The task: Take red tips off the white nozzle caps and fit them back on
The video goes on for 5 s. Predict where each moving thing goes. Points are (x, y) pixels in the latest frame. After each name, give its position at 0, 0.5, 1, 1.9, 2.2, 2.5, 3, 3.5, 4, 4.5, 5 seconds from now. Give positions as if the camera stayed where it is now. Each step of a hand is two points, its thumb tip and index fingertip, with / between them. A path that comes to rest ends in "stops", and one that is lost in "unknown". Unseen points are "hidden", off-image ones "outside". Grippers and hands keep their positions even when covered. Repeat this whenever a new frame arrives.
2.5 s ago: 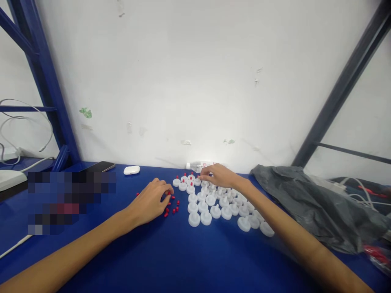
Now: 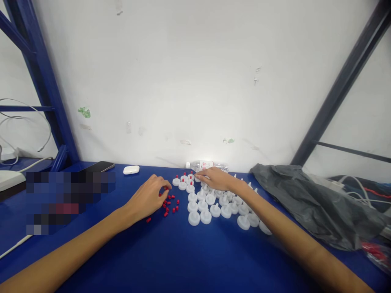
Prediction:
white nozzle cap: (191, 189) (191, 189) (191, 181) (176, 182) (202, 166) (206, 169) hidden hidden hidden hidden hidden
white nozzle cap: (189, 181) (189, 181) (189, 181) (189, 181) (189, 181) (189, 181) (189, 181) (190, 182) (183, 184) (181, 188) (201, 170)
small red tip: hidden hidden hidden hidden (191, 177) (191, 177) (191, 177) (183, 181) (176, 185) hidden hidden
left hand: (168, 189)/(171, 192) (167, 191)/(171, 195) (172, 181)/(172, 188) (174, 173)/(166, 189) (155, 166)/(147, 180) (171, 184)/(170, 189) (169, 188)/(173, 189) (170, 185)/(171, 193) (178, 188)/(174, 193) (177, 187)/(178, 195) (167, 176)/(162, 186)
right hand: (196, 177)/(195, 179) (195, 175)/(195, 180) (187, 184)/(186, 182) (179, 183)/(174, 189) (201, 165)/(195, 169) (196, 173)/(192, 170) (196, 187)/(196, 186) (190, 180)/(191, 184) (181, 192)/(174, 175) (177, 198)/(170, 178) (195, 169)/(194, 169)

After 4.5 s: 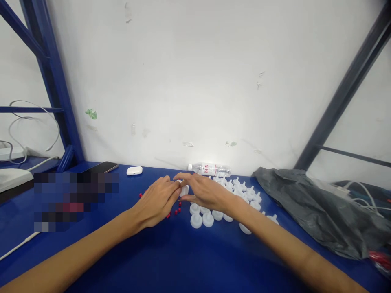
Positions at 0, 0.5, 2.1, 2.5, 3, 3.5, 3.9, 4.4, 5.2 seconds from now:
white nozzle cap: (184, 190) (204, 173) hidden hidden hidden hidden hidden hidden hidden
white nozzle cap: (193, 179) (193, 179) (193, 181) (196, 173) (181, 188) (203, 172) hidden hidden hidden
left hand: (180, 189)/(181, 197) (170, 178)/(165, 187) (166, 190)/(170, 193) (168, 184)/(171, 188) (175, 184)/(174, 194) unknown
right hand: (179, 200)/(173, 179) (198, 171)/(196, 171) (193, 176)/(194, 184) (192, 175)/(192, 172) (179, 193)/(180, 188) (200, 170)/(197, 171) (197, 177)/(191, 175) (195, 182)/(189, 178) (185, 189)/(181, 186)

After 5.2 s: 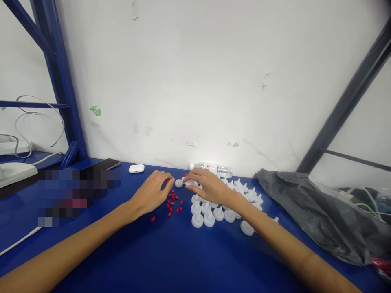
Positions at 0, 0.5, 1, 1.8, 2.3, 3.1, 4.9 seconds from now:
white nozzle cap: (186, 180) (186, 180) (186, 180) (186, 180) (186, 180) (186, 180) (200, 170)
left hand: (174, 180)/(175, 186) (175, 175)/(168, 191) (172, 183)/(174, 188) (171, 188)/(175, 191) (170, 189)/(175, 190) (169, 189)/(174, 191) (165, 172)/(158, 183)
right hand: (186, 188)/(182, 185) (193, 181)/(192, 179) (211, 174)/(202, 172) (212, 177)/(202, 175) (212, 178)/(202, 176) (208, 175)/(201, 176) (194, 173)/(192, 171)

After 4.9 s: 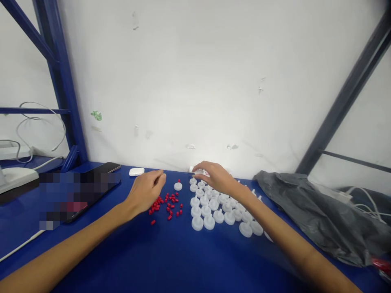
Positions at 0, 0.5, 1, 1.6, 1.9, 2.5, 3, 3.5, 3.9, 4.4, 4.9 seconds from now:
left hand: (165, 176)/(158, 187) (167, 189)/(171, 190) (167, 189)/(170, 193) (172, 186)/(173, 190) (172, 181)/(173, 191) (166, 183)/(164, 189) (160, 176)/(164, 186) (156, 173)/(160, 185) (156, 175)/(157, 181) (159, 179)/(159, 185) (158, 173)/(159, 182)
right hand: (194, 176)/(192, 174) (187, 189)/(195, 198) (177, 186)/(178, 192) (177, 192)/(175, 186) (178, 190)/(175, 184) (179, 185)/(177, 187) (188, 172)/(187, 178) (264, 165)/(259, 173) (254, 177)/(255, 183) (242, 183)/(247, 183) (241, 180)/(247, 184)

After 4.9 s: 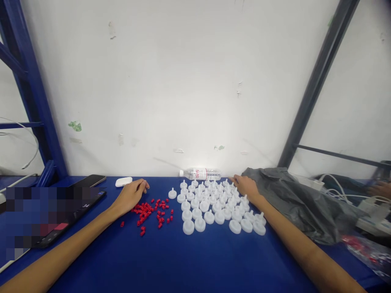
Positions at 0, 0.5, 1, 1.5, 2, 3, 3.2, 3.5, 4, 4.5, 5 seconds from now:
right hand: (231, 180)/(236, 182) (227, 181)/(232, 183) (226, 183)/(232, 184) (228, 184)/(232, 184) (229, 185)/(232, 183) (203, 208)/(201, 204) (202, 211)/(201, 209) (202, 211)/(201, 207) (185, 240)/(175, 225) (234, 165)/(233, 175) (234, 185)/(238, 185)

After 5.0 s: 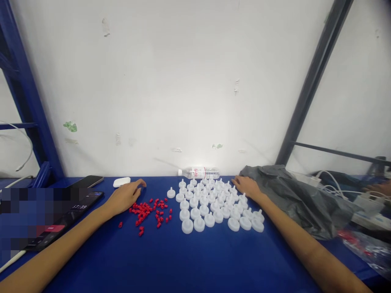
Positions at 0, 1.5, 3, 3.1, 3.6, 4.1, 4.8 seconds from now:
white nozzle cap: (188, 226) (188, 226) (188, 226) (188, 226) (188, 226) (186, 234) (188, 235)
small red tip: hidden hidden hidden hidden (189, 217) (185, 221) (189, 226)
left hand: (141, 188)/(145, 187) (141, 188)/(145, 187) (147, 207)/(139, 214) (163, 208)/(158, 214) (190, 223)/(193, 226) (190, 227)/(189, 233) (191, 228)/(192, 238)

